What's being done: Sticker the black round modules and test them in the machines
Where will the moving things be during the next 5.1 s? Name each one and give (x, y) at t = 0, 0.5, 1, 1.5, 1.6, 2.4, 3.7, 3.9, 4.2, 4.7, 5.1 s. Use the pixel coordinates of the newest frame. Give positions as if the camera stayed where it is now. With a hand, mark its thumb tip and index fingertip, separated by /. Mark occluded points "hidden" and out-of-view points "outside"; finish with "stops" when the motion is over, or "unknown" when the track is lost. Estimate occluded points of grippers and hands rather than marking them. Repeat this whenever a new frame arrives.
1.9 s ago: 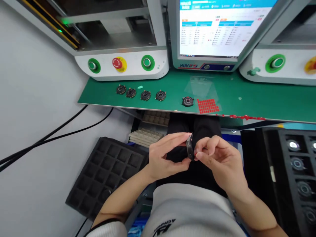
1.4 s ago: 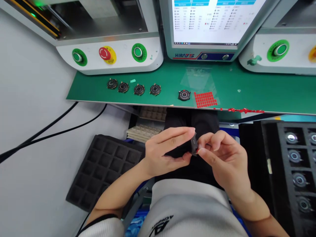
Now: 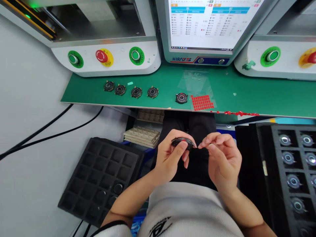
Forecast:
black round watch module: (183, 143) (188, 149) (196, 152) (208, 152) (208, 151) (198, 156) (200, 149) (205, 134) (212, 135) (214, 135) (215, 136)
left hand: (186, 142)/(191, 141) (194, 151)/(201, 146) (202, 158)/(208, 147) (209, 156)/(218, 144) (208, 156)/(217, 144) (199, 140)/(207, 154) (200, 135)/(206, 148) (194, 116)/(196, 119) (183, 103)/(182, 92) (182, 101)/(181, 94) (182, 101)/(182, 96)
right hand: (209, 143)/(216, 145) (201, 145)/(201, 139) (200, 151)/(197, 141) (210, 145)/(208, 145) (210, 143)/(207, 144) (194, 172)/(215, 154) (195, 162)/(214, 149) (201, 144)/(220, 138) (207, 142)/(225, 139) (209, 140)/(225, 140) (210, 142)/(226, 143)

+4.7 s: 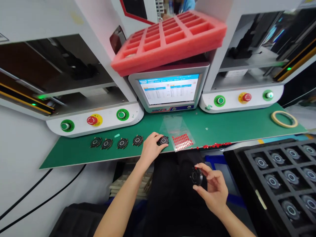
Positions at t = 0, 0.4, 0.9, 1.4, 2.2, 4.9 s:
black round watch module: (197, 176) (197, 179) (200, 182) (192, 168) (191, 122) (189, 124)
black round watch module: (163, 141) (165, 141) (164, 142) (164, 140) (171, 124) (177, 123)
left hand: (166, 144)/(164, 137) (166, 144)/(165, 138) (165, 144)/(164, 139) (165, 145)/(161, 144) (179, 126)/(176, 122) (127, 128)/(125, 112)
right hand: (194, 184)/(207, 181) (195, 186)/(208, 184) (199, 187)/(211, 186) (191, 174)/(202, 172) (188, 125)/(189, 120) (230, 57)/(231, 55)

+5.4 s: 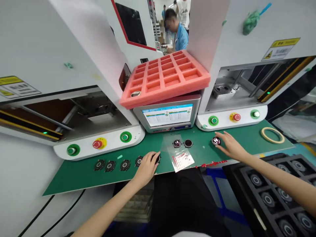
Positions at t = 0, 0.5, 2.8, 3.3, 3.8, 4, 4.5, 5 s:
black round watch module: (188, 143) (188, 143) hidden hidden (222, 89) (222, 89) (222, 89) hidden
black round watch module: (177, 143) (177, 142) hidden hidden (101, 107) (101, 107) (101, 107) hidden
black round watch module: (157, 159) (155, 158) (155, 158) (155, 158) (156, 158) (156, 156) (176, 190) (189, 219)
left hand: (156, 162)/(159, 153) (180, 145)/(177, 141) unknown
right hand: (217, 145)/(214, 135) (194, 147)/(192, 138) unknown

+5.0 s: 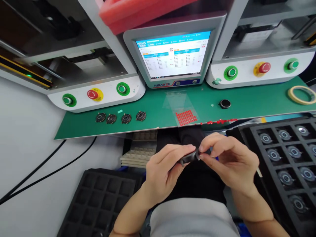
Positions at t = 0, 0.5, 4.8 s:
black round watch module: (225, 104) (225, 104) (189, 143)
right hand: (200, 157)/(213, 160) (199, 158)/(213, 157) (196, 157)/(193, 153)

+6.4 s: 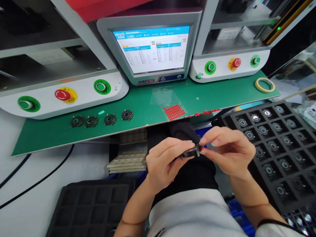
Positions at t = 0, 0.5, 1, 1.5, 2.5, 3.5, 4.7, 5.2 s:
black round watch module: (191, 152) (189, 148) (161, 128) (174, 134) outside hidden hidden hidden
left hand: (191, 154)/(194, 147) (189, 151)/(190, 143) (159, 129)/(159, 123) (175, 137)/(174, 130) (193, 141)/(191, 140) (160, 136)/(159, 160) (126, 160)/(132, 175) (115, 236)/outside
right hand: (200, 150)/(211, 149) (201, 149)/(207, 158) (177, 164)/(194, 165) (168, 170)/(182, 148) outside (166, 162)/(167, 162) unknown

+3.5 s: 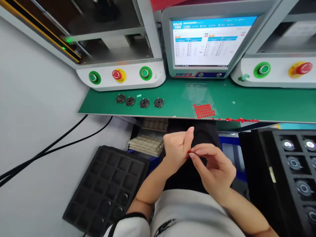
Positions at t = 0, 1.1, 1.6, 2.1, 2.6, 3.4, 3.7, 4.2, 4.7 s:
black round watch module: (123, 198) (123, 198) (121, 202) (119, 184) (183, 163) (188, 164) (186, 164) (187, 148) (192, 152)
left hand: (193, 129)/(185, 151) (151, 142)/(152, 157) (125, 199)/(122, 199) (130, 182)/(123, 176) (185, 178)/(185, 151) (187, 175)/(192, 154) (186, 175)/(190, 153) (186, 147)/(194, 144) (195, 153)/(199, 151)

